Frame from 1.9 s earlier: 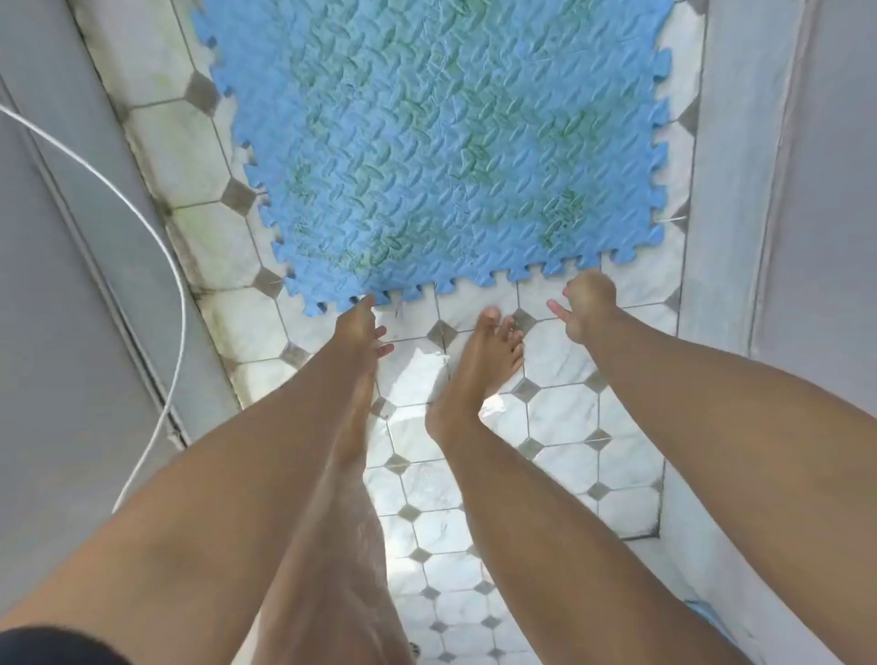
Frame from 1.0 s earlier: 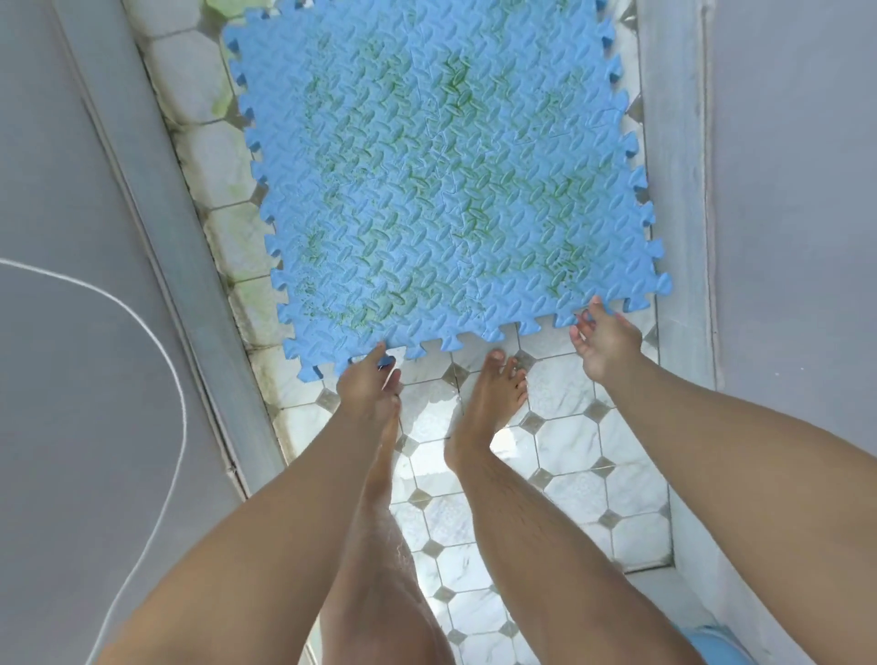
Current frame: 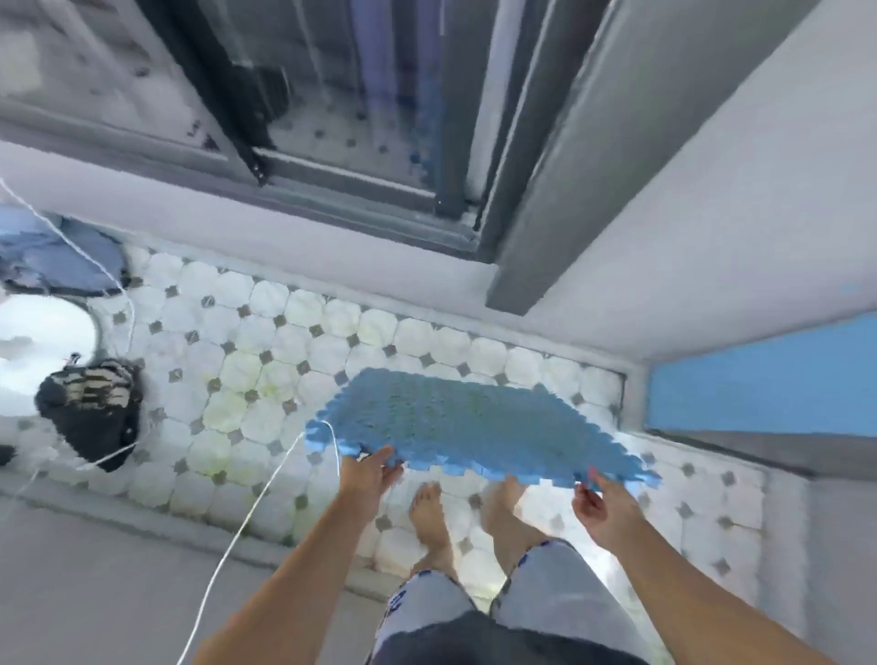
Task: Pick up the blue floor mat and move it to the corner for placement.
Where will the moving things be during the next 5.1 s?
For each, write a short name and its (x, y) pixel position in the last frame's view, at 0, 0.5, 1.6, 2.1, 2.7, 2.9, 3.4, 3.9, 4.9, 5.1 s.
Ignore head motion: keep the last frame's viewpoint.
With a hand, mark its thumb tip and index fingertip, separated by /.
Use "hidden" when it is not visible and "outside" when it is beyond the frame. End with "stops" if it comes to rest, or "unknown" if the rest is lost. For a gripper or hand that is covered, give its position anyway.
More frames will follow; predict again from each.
blue foam floor mat: (469, 425) (586, 539) (636, 534) (705, 525) (737, 608) (739, 618) (718, 576) (714, 563) (664, 541) (664, 541)
left hand: (395, 453)/(386, 451) (550, 539)/(536, 532) (503, 490)/(502, 514) (709, 480)/(668, 495) (851, 560)/(824, 535) outside/(825, 526) (828, 530)/(806, 486) (809, 528)/(797, 488) outside outside
right hand: (584, 473)/(586, 483) outside outside/(871, 664) outside outside outside outside outside outside outside

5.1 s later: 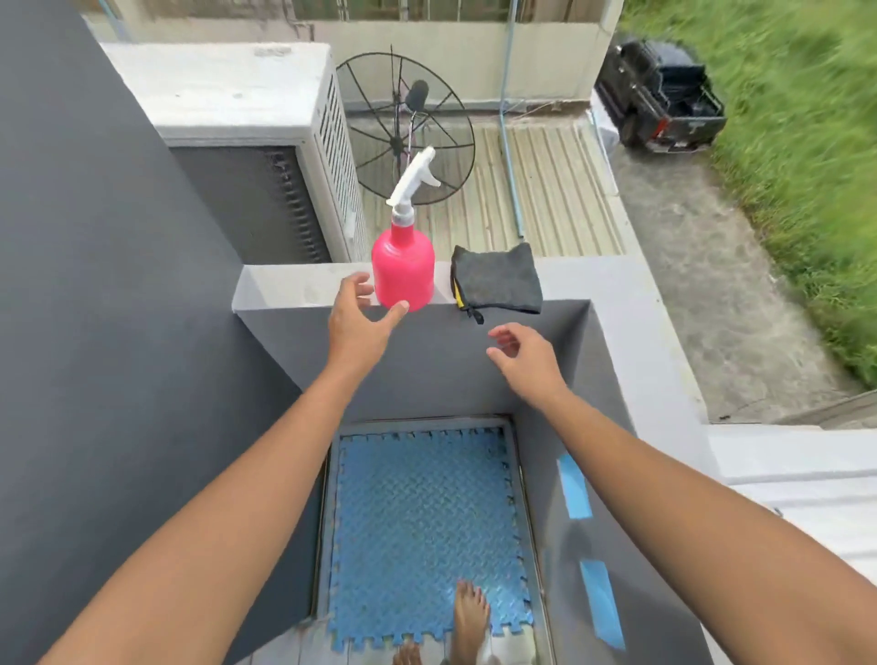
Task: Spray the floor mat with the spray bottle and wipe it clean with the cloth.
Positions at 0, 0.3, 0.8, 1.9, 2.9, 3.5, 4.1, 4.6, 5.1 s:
pink spray bottle: (403, 258) (403, 258) (404, 344) (371, 632) (387, 592) (387, 594) (379, 590) stops
dark gray and yellow cloth: (496, 280) (493, 275) (482, 298) (490, 584) (511, 542) (511, 541) (514, 534) (496, 519) (443, 577)
left hand: (406, 303)/(372, 280) (436, 200)/(396, 169) (437, 252)/(438, 252) (421, 600)/(406, 608) (441, 575)/(424, 573) (441, 570)/(425, 573) (432, 559)/(416, 565) (428, 562)/(408, 564) (424, 555)/(410, 562)
right hand: (491, 352)/(491, 340) (487, 318)/(488, 270) (510, 317)/(488, 302) (499, 572)/(497, 578) (525, 539)/(520, 525) (522, 538)/(517, 525) (526, 530)/(525, 517) (495, 525)/(499, 513) (456, 580)/(442, 575)

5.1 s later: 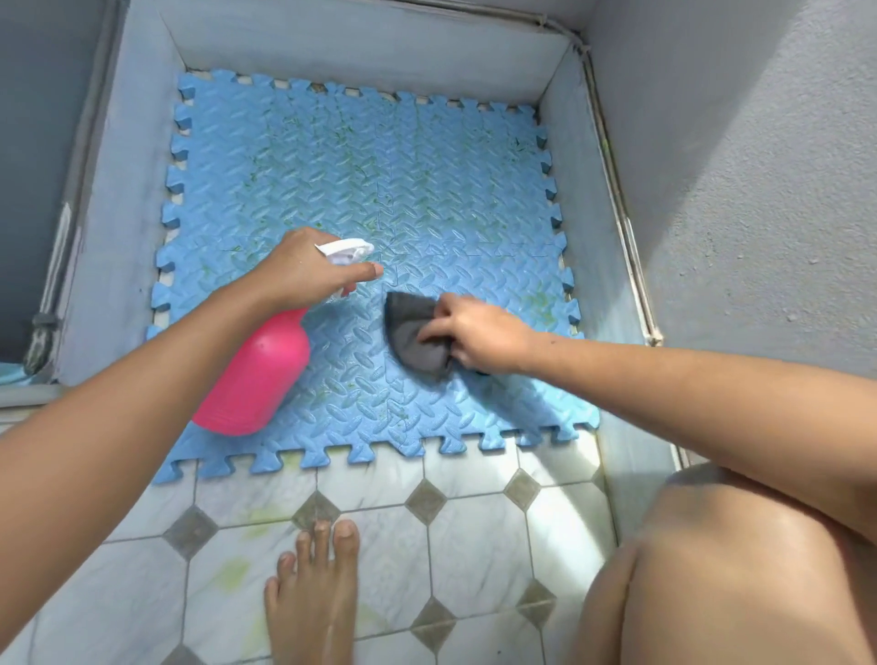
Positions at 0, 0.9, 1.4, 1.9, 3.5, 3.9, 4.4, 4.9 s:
pink spray bottle: (260, 363) (283, 374) (273, 366) (267, 371) (47, 556) (50, 606) (62, 598) outside
dark gray and yellow cloth: (421, 336) (473, 398) (522, 348) (545, 268) (211, 401) (390, 228) (274, 216) (267, 368)
left hand: (381, 265)/(346, 288) (419, 332)/(376, 320) (411, 303)/(375, 306) (403, 297)/(354, 294) (116, 380)/(104, 410) (171, 430)/(149, 455) (174, 488)/(169, 484) (100, 430)/(95, 416)
right hand: (451, 342)/(419, 335) (490, 434)/(474, 409) (524, 370)/(521, 351) (545, 288)/(548, 267) (254, 429)/(224, 419) (387, 248)/(388, 229) (260, 244)/(261, 228) (297, 387)/(268, 385)

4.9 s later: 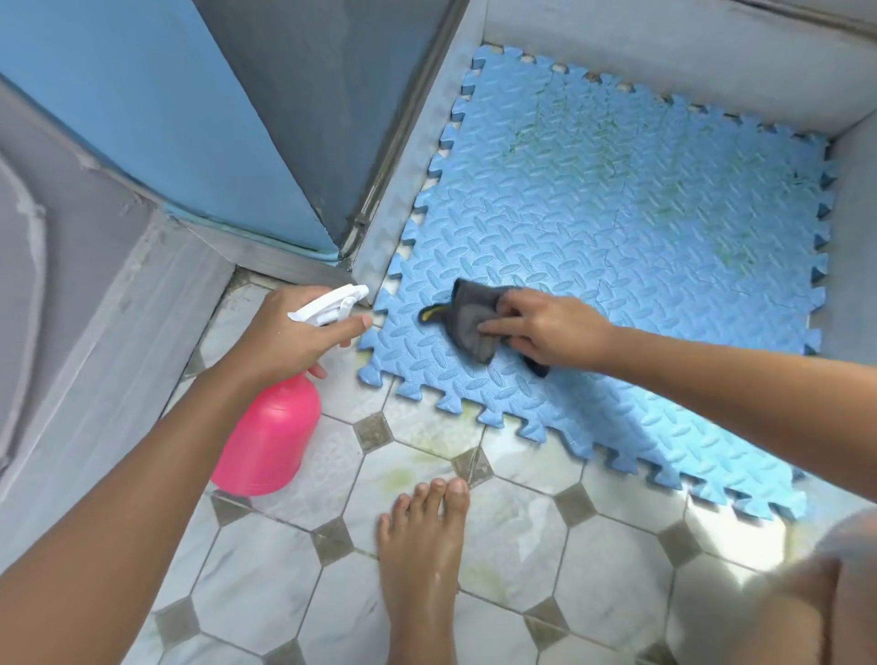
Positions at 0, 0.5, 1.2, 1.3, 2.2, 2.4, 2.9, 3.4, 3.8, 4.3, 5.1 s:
pink spray bottle: (271, 425) (273, 424) (358, 392) (360, 393) (374, 375) (378, 359) (476, 258) (511, 164) (531, 173) (576, 199) (564, 209)
dark gray and yellow cloth: (480, 321) (402, 323) (500, 384) (550, 373) (609, 317) (481, 298) (677, 273) (786, 255) (731, 167) (801, 160) (801, 236)
left hand: (371, 322)/(362, 310) (372, 318)/(360, 313) (480, 321)/(451, 333) (483, 322)/(454, 334) (490, 292)/(462, 302) (475, 252)/(459, 264) (617, 200)/(568, 202) (641, 165)/(588, 133) (652, 139)/(604, 125) (699, 138)/(654, 134) (685, 149)/(639, 146)
right hand: (500, 347)/(474, 337) (402, 369)/(388, 344) (500, 428)/(491, 399) (562, 411)/(558, 384) (582, 331)/(593, 319) (481, 338)/(467, 314) (696, 284)/(682, 266) (754, 264)/(765, 256) (737, 196)/(733, 174) (789, 177)/(813, 152) (784, 255)/(804, 237)

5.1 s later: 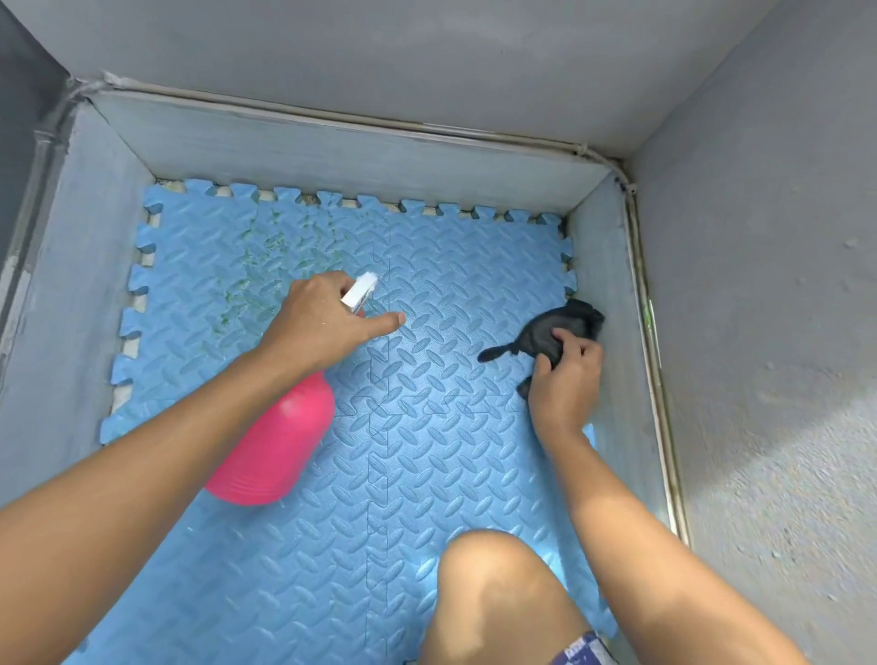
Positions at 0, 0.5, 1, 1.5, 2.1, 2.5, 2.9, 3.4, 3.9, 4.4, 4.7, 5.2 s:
pink spray bottle: (278, 432) (185, 503) (38, 578) outside outside (8, 638) (5, 636) (18, 631) (10, 661) (2, 663) (37, 637) (148, 428)
dark gray and yellow cloth: (556, 335) (469, 218) (307, 227) (346, 277) (290, 366) (330, 337) (249, 214) (348, 280) (344, 215) (276, 419) (463, 252) (473, 247)
left hand: (404, 313)/(355, 316) (299, 347)/(254, 373) (166, 368)/(127, 404) (129, 405)/(69, 448) (134, 408)/(75, 448) (144, 406)/(85, 443) (131, 402)/(80, 441) (138, 404)/(101, 421) (131, 409)/(94, 456) (115, 416)/(98, 447) (155, 398)/(128, 433) (256, 263)/(232, 290)
right hand: (547, 358)/(560, 333) (451, 238)/(458, 212) (300, 261)/(298, 232) (365, 306)/(353, 276) (322, 380)/(306, 342) (296, 399)/(317, 334) (197, 245)/(215, 215) (345, 321)/(342, 288) (314, 242)/(330, 220) (299, 468)/(270, 442) (434, 276)/(444, 257) (469, 285)/(470, 257)

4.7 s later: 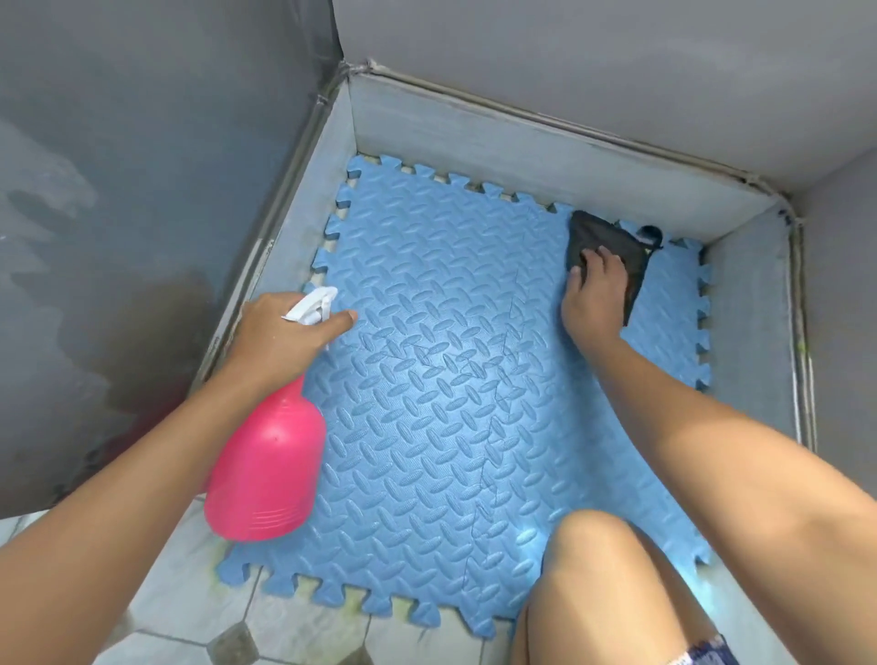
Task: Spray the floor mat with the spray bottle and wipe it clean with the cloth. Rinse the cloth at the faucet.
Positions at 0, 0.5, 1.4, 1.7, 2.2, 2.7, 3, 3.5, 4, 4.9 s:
pink spray bottle: (270, 458) (364, 326) (362, 363) (301, 468) outside outside outside outside outside hidden
dark gray and yellow cloth: (608, 255) (616, 253) (662, 270) (631, 293) (325, 436) (358, 301) (279, 462) (352, 332) (302, 434) outside
left hand: (358, 310)/(321, 337) (452, 221)/(421, 242) (459, 278)/(425, 279) (397, 339)/(343, 360) (250, 477)/(221, 484) outside outside outside unknown
right hand: (576, 272)/(585, 258) (606, 287)/(610, 262) (649, 308)/(648, 279) (596, 315)/(603, 290) (347, 498)/(317, 479) (346, 341)/(342, 314) (266, 541)/(249, 504) (342, 377)/(351, 339) (315, 406)/(290, 400) unknown

